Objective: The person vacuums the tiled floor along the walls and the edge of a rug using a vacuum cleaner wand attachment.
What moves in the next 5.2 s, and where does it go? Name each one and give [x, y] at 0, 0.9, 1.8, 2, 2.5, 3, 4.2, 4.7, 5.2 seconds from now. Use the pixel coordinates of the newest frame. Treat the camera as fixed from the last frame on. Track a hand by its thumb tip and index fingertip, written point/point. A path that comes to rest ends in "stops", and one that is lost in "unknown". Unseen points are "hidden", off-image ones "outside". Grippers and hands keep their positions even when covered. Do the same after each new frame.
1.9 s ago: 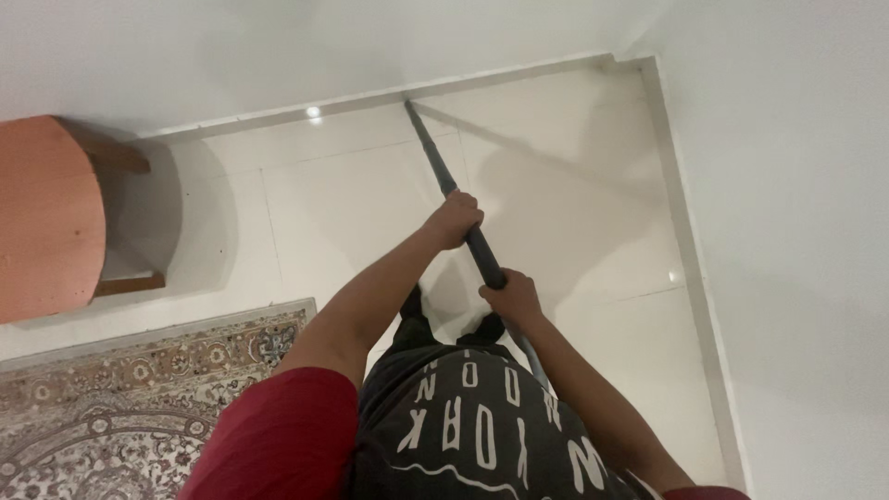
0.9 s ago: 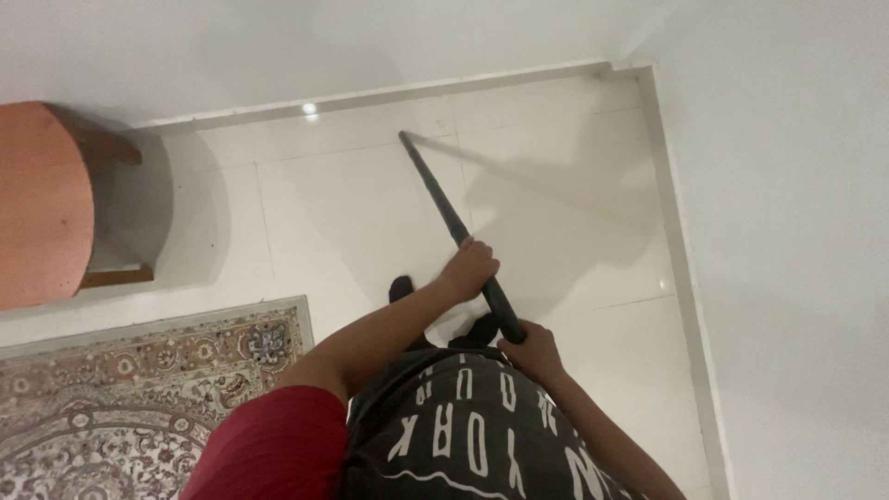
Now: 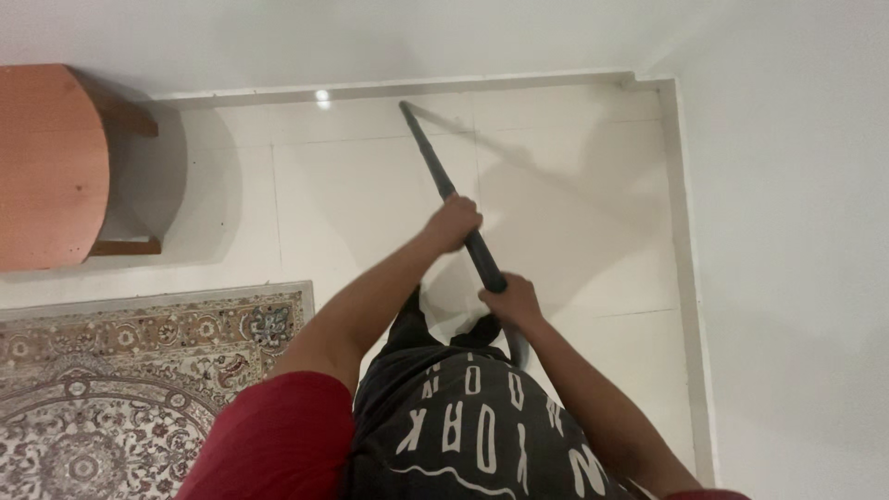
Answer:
black vacuum wand with hose: [449, 193] [443, 201] [446, 226] [433, 195] [440, 219] [450, 231] [443, 224] [432, 209] [419, 190]
left hand: [466, 233]/[470, 232] [461, 243]/[465, 239] [467, 268]/[471, 265] [454, 237]/[458, 235] [462, 259]/[465, 256] [471, 270]/[476, 266] [463, 264]/[466, 262] [454, 249]/[458, 247] [437, 228]/[442, 226]
right hand: [483, 292]/[491, 292] [480, 304]/[488, 301] [485, 333]/[490, 324] [470, 299]/[479, 296] [480, 323]/[487, 318] [494, 335]/[499, 327] [485, 330]/[494, 325] [476, 313]/[485, 313] [458, 286]/[468, 285]

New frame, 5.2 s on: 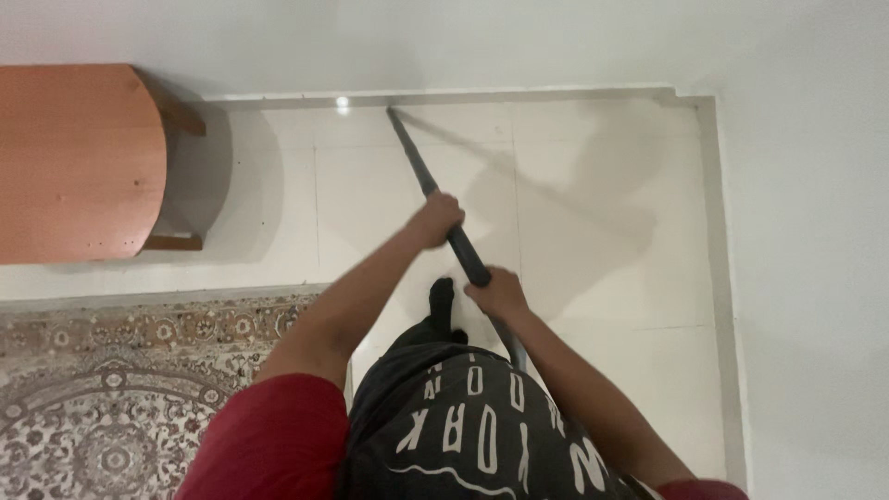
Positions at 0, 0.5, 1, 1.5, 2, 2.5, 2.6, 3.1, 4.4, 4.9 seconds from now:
black vacuum wand with hose: [432, 192] [442, 219] [434, 191] [428, 178] [464, 222] [464, 218] [471, 241] [441, 213] [431, 192] [456, 210]
left hand: [448, 230]/[454, 228] [458, 263]/[464, 258] [445, 231]/[453, 227] [440, 217]/[447, 216] [474, 262]/[480, 263] [472, 256]/[476, 258] [479, 278]/[484, 278] [454, 250]/[459, 248] [447, 232]/[455, 228] [477, 250]/[482, 249]
right hand: [468, 288]/[477, 288] [478, 321]/[487, 321] [466, 289]/[475, 288] [458, 276]/[467, 275] [485, 332]/[491, 325] [487, 319]/[494, 321] [493, 341]/[500, 341] [474, 310]/[479, 314] [468, 289]/[475, 293] [496, 314]/[504, 316]

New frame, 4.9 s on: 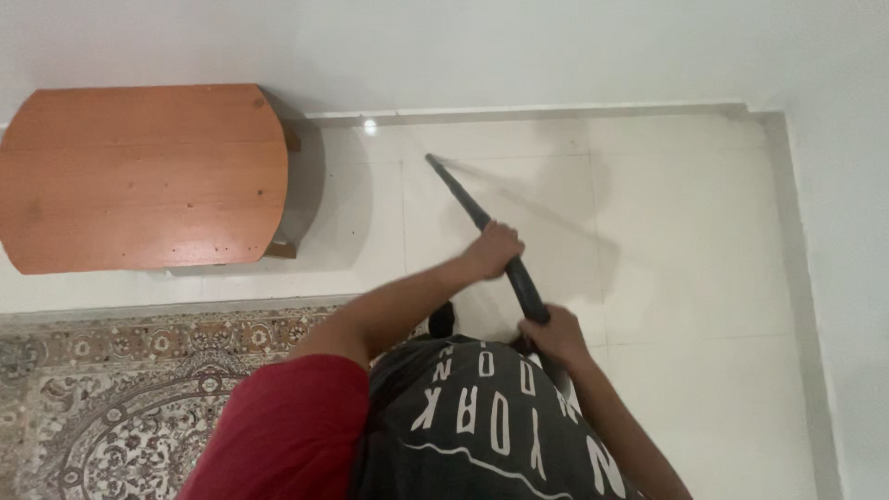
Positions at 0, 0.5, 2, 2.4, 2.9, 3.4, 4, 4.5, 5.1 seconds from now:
black vacuum wand with hose: [483, 222] [459, 210] [465, 224] [440, 206] [452, 230] [461, 246] [452, 245] [439, 218] [431, 212]
left hand: [504, 262]/[509, 261] [475, 249]/[480, 247] [479, 259]/[486, 256] [459, 240]/[467, 237] [469, 267]/[475, 263] [476, 282]/[483, 278] [468, 285]/[475, 278] [458, 256]/[464, 252] [450, 248]/[456, 243]
right hand: [522, 327]/[530, 330] [491, 306]/[500, 308] [499, 319]/[508, 321] [480, 295]/[487, 297] [490, 323]/[497, 321] [501, 341]/[508, 341] [496, 343]/[507, 341] [481, 311]/[488, 312] [475, 301]/[483, 303]

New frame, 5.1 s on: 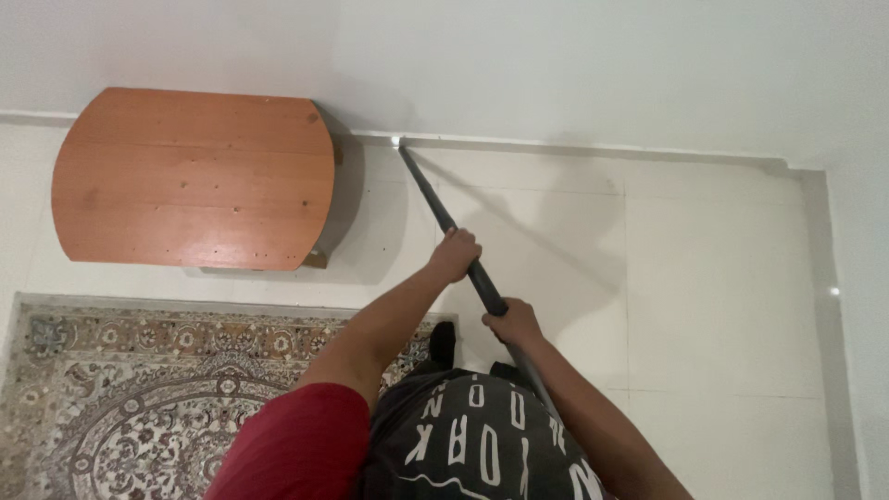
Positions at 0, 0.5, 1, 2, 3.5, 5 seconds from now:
black vacuum wand with hose: [450, 228] [450, 244] [449, 259] [416, 213] [450, 222] [545, 259]
left hand: [467, 264]/[473, 260] [469, 278]/[474, 276] [464, 295]/[471, 291] [438, 249]/[445, 244] [474, 251]/[482, 245] [563, 294]/[573, 281]
right hand: [487, 320]/[496, 323] [489, 338]/[498, 337] [489, 354]/[496, 345] [471, 297]/[478, 286] [528, 292]/[532, 283] [619, 350]/[625, 341]

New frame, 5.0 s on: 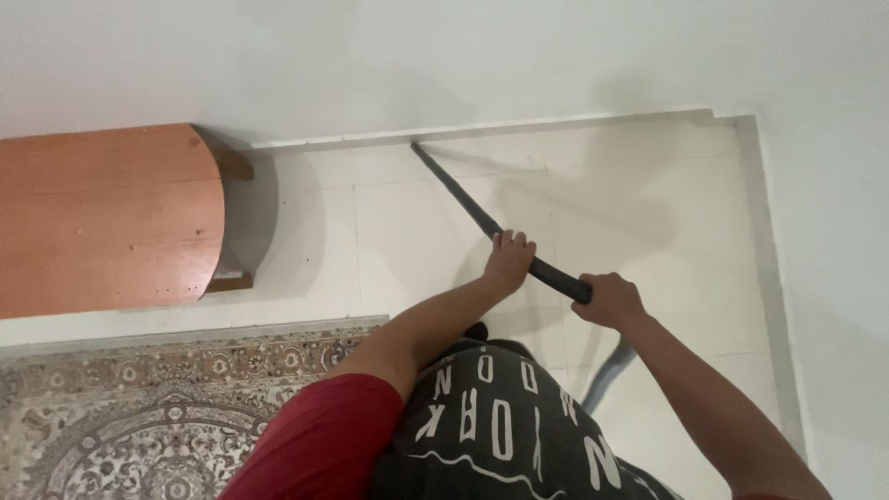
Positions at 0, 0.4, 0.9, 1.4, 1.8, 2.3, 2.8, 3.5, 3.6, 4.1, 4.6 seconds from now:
black vacuum wand with hose: [493, 229] [473, 238] [506, 231] [476, 216] [530, 216] [529, 217] [538, 196] [592, 181] [603, 177] [625, 173] [627, 167]
left hand: [517, 261]/[524, 247] [501, 270]/[508, 261] [535, 265]/[540, 259] [503, 248]/[509, 247] [553, 249]/[559, 248] [545, 255]/[551, 253] [559, 232]/[566, 231] [618, 220]/[625, 218] [625, 219]/[632, 218] [646, 215]/[652, 215] [637, 211]/[644, 213]
right hand: [575, 304]/[579, 295] [553, 315]/[560, 301] [581, 320]/[588, 311] [537, 305]/[548, 299] [579, 313]/[590, 308] [569, 318]/[580, 315] [585, 294]/[594, 290] [645, 283]/[654, 280] [652, 282]/[662, 279] [663, 281]/[671, 283] [644, 276]/[650, 279]

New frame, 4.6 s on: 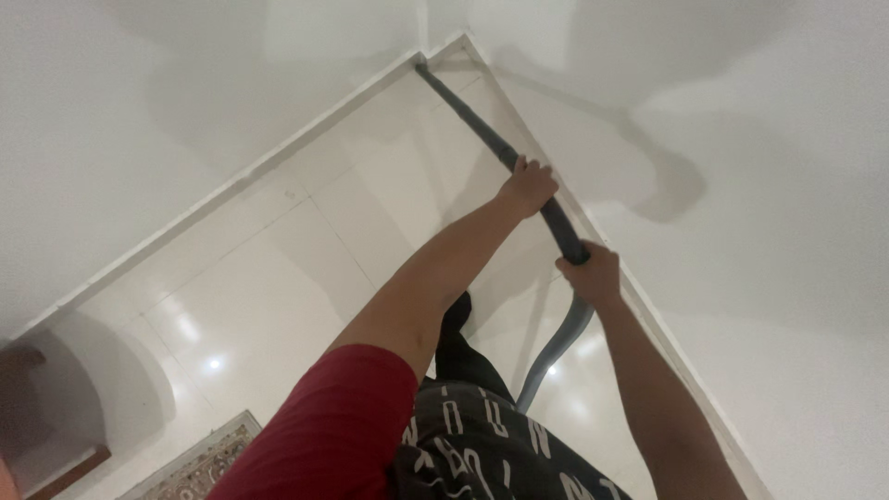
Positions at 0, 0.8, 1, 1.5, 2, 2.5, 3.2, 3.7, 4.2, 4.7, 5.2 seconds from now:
black vacuum wand with hose: [510, 158] [453, 191] [475, 179] [493, 132] [470, 150] [468, 159] [457, 162] [439, 179] [400, 188] [364, 182] [350, 193]
left hand: [535, 195]/[543, 194] [477, 232]/[482, 231] [491, 225]/[496, 227] [499, 184]/[505, 187] [478, 196]/[482, 199] [477, 205]/[481, 206] [465, 208]/[471, 208] [449, 222]/[457, 223] [414, 229]/[422, 229] [379, 221]/[387, 220] [367, 233]/[377, 231]
right hand: [560, 260]/[567, 259] [496, 300]/[506, 296] [502, 298]/[513, 296] [505, 253]/[516, 257] [481, 264]/[495, 267] [482, 271]/[494, 272] [477, 275]/[492, 269] [465, 291]/[477, 287] [435, 297]/[449, 292] [398, 287]/[413, 283] [393, 296]/[408, 294]

